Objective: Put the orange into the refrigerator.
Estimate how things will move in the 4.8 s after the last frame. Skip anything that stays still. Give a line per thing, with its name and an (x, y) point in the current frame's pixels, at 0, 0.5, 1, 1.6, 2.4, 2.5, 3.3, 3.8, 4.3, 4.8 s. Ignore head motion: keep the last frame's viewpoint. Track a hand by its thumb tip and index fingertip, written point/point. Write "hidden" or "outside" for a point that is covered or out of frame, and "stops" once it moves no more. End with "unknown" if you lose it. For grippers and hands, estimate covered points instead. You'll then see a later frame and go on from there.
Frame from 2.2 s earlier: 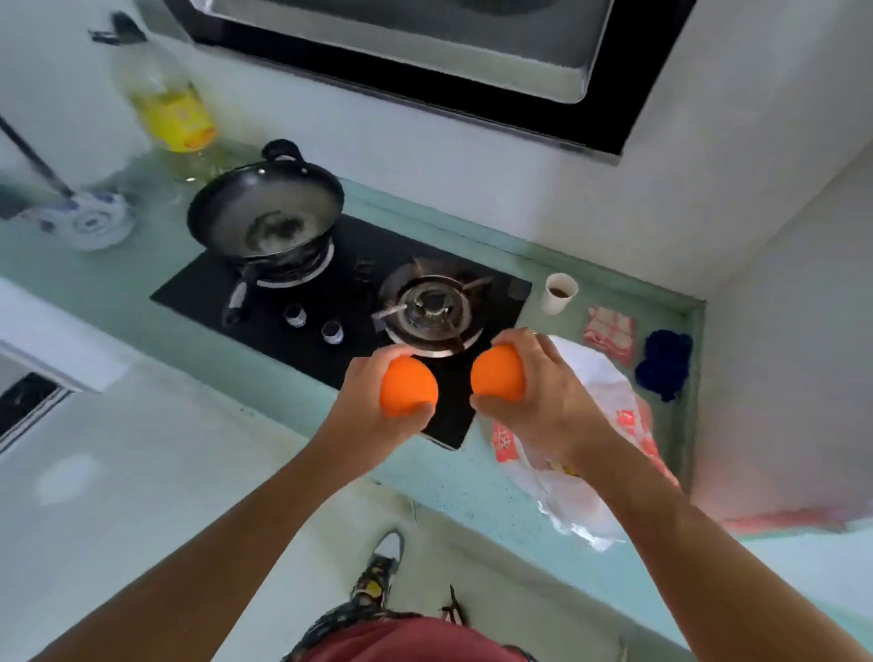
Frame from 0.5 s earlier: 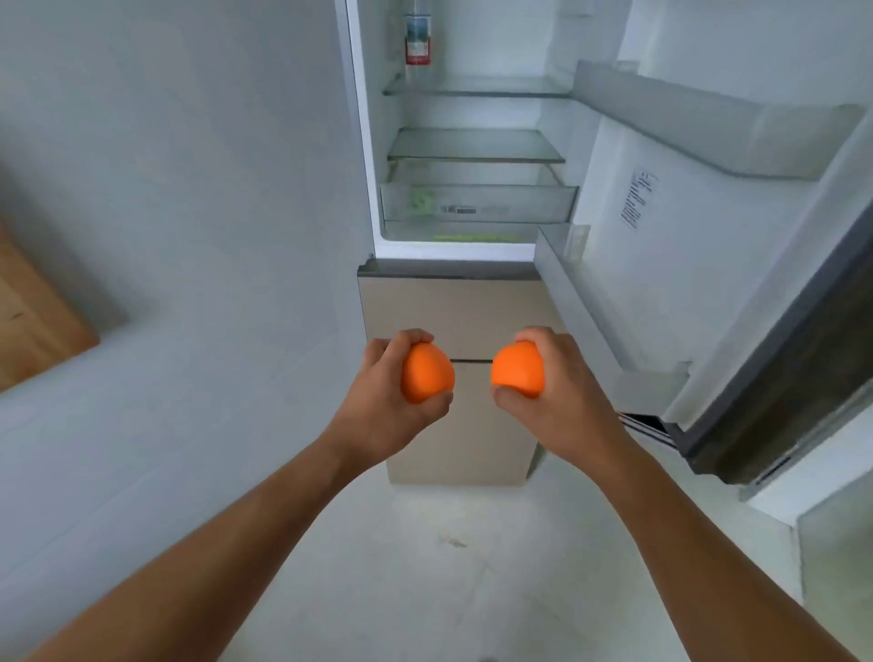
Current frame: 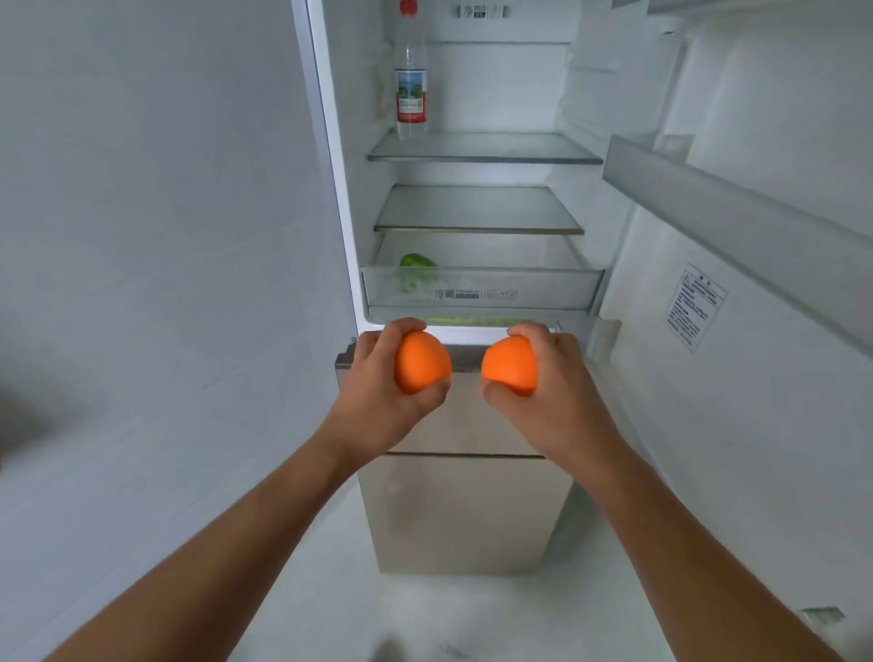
orange: (421, 362) (415, 229) (417, 251) (410, 290) stops
orange: (510, 364) (479, 225) (470, 235) (473, 246) (457, 266) (455, 271) (461, 278) stops
left hand: (448, 380)/(423, 321) (429, 242)/(417, 201) (429, 254)/(422, 229) (424, 285)/(417, 284) (414, 238)/(410, 217) (414, 239)/(410, 218) (416, 244)/(414, 217) (407, 260)/(412, 228) (412, 328)/(422, 286) (583, 515)/(624, 459)
right hand: (485, 385)/(509, 329) (462, 246)/(494, 202) (457, 250)/(484, 229) (461, 260)/(481, 245) (454, 282)/(464, 261) (450, 285)/(460, 268) (468, 250)/(481, 228) (464, 262)/(480, 231) (490, 348)/(519, 312) outside/(800, 635)

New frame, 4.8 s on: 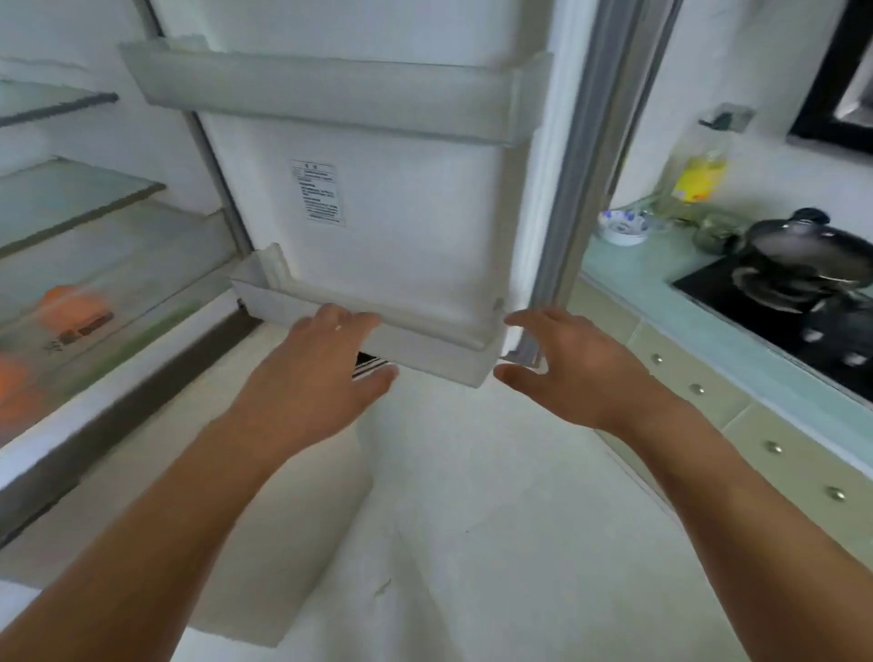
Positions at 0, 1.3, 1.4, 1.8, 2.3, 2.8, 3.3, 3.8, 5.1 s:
left hand: (394, 365)/(379, 314) outside outside outside outside outside outside outside outside
right hand: (497, 363)/(505, 313) outside outside outside outside outside outside outside outside

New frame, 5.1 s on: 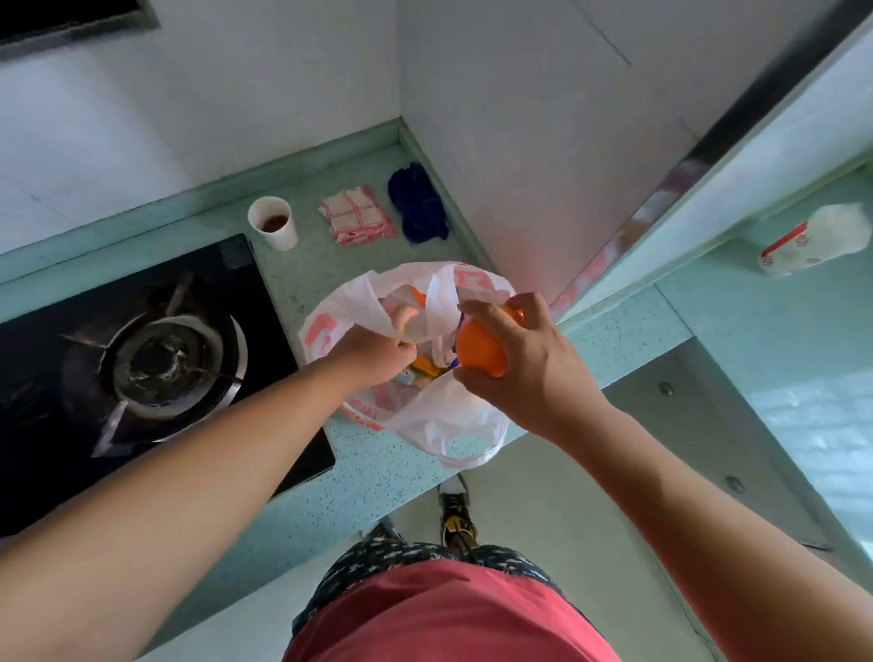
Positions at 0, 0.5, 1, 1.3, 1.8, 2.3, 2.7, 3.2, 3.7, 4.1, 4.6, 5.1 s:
orange: (484, 345) (531, 359) (506, 346) (464, 351) (332, 423) outside outside hidden hidden hidden hidden hidden
orange: (413, 299) (417, 304) (420, 308) (388, 388) (203, 589) outside hidden hidden hidden hidden hidden hidden
right hand: (456, 378)/(465, 306) (502, 388)/(513, 318) (479, 381)/(498, 306) (441, 390)/(442, 313) (335, 459)/(288, 387) outside outside unknown

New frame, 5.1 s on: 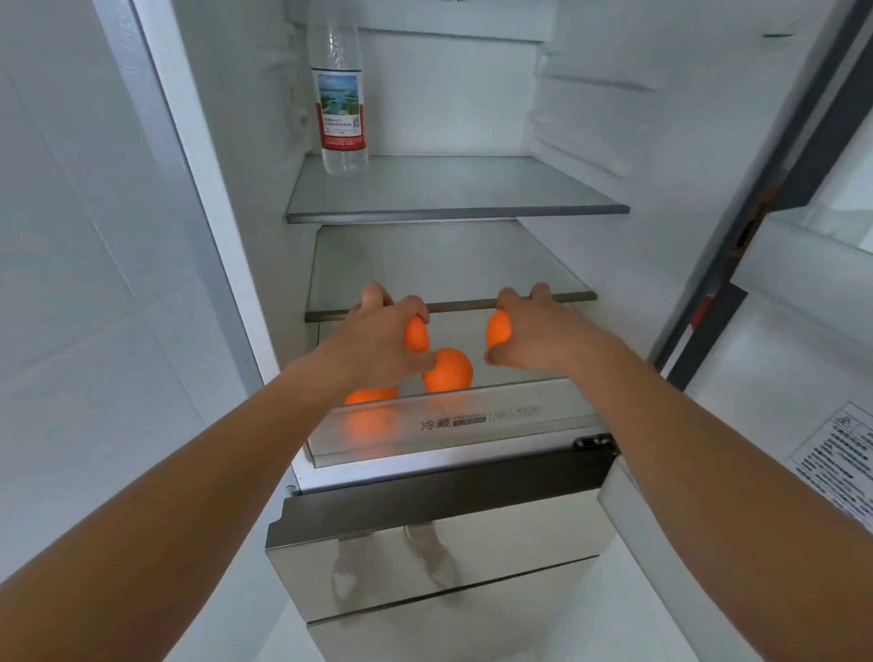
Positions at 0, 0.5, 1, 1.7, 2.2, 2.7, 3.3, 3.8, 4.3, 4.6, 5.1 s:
orange: (501, 330) (508, 378) (481, 307) stops
orange: (415, 336) (418, 360) (411, 356) (422, 386) (411, 337) stops
clear refrigerator drawer: (471, 418) (471, 418) (471, 418) (471, 418) (471, 418) (469, 412) (457, 358) (450, 339) stops
left hand: (431, 357)/(427, 320) (431, 377)/(432, 344) (427, 374)/(428, 336) (452, 391)/(445, 358) (456, 366)/(432, 311) (417, 398)/(403, 312) (395, 340)/(388, 285) (395, 326)/(382, 285) (404, 332)/(385, 289) (419, 356)/(403, 311) (466, 439)/(459, 387)
right hand: (488, 361)/(504, 313) (491, 394)/(501, 362) (498, 329)/(510, 293) (527, 376)/(536, 335) (529, 387)/(540, 327) (523, 380)/(532, 321) (504, 332)/(508, 284) (496, 316)/(503, 280) (503, 320)/(506, 288) (519, 348)/(518, 313) (586, 471)/(604, 428)

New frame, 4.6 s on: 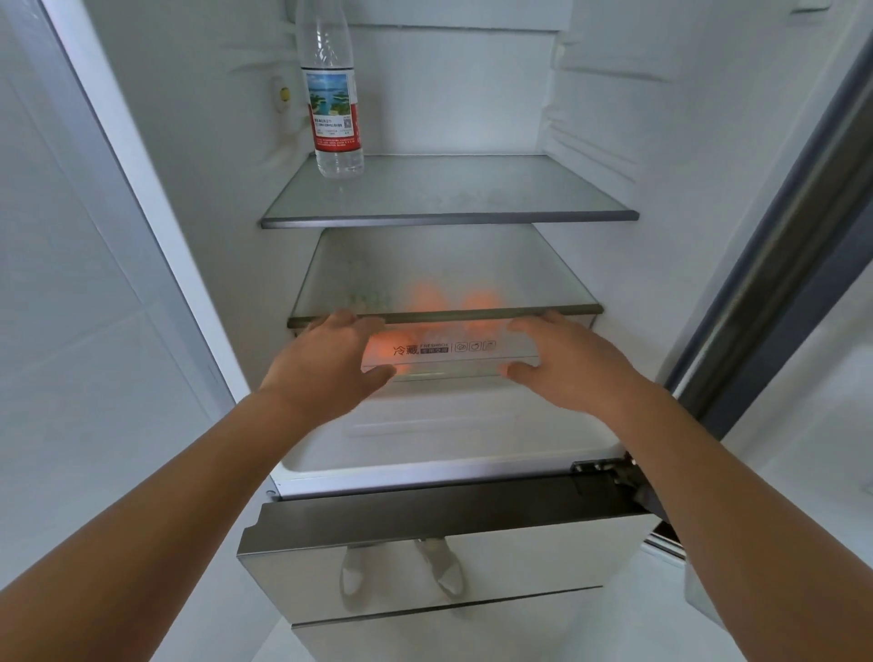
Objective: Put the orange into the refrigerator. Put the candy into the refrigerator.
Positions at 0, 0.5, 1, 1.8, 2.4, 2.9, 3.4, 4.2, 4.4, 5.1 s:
left hand: (393, 368)/(382, 320) (432, 462)/(434, 404) outside unknown
right hand: (501, 365)/(507, 326) (555, 510)/(586, 461) outside unknown

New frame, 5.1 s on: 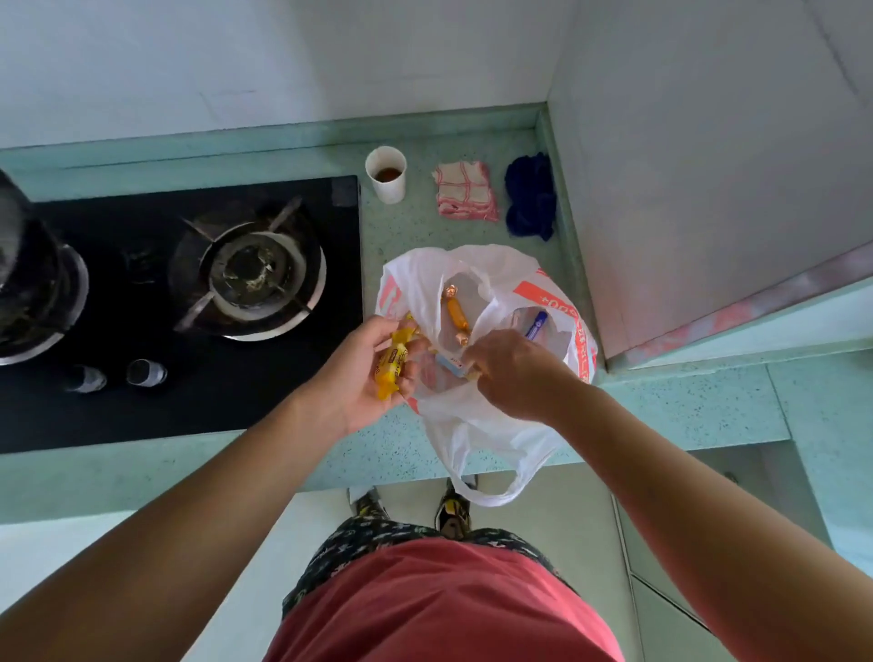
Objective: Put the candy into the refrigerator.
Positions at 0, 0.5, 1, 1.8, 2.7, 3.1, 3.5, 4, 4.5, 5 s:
yellow wrapped candy: (393, 362) (371, 385) (367, 379) (365, 374) (328, 388) (309, 381) (260, 402) outside outside hidden
light blue wrapped candy: (449, 364) (458, 356) (472, 344) (392, 364) (357, 375) (345, 367) (294, 386) outside outside hidden
orange-gold wrapped candy: (478, 359) (478, 359) (478, 359) (478, 359) (450, 324) (487, 352) (419, 338) (163, 508) outside hidden
left hand: (408, 331)/(422, 331) (377, 343)/(407, 342) (378, 335)/(405, 339) (377, 328)/(405, 321) (340, 334)/(359, 325) (337, 321)/(369, 309) (298, 347)/(302, 322) (67, 658)/(48, 635) outside unknown
right hand: (484, 369)/(464, 360) (451, 367)/(431, 335) (475, 361)/(477, 326) (477, 399)/(478, 392) (457, 342)/(452, 318) (476, 363)/(480, 341) (402, 349)/(407, 324) (156, 535)/(152, 516) outside unknown

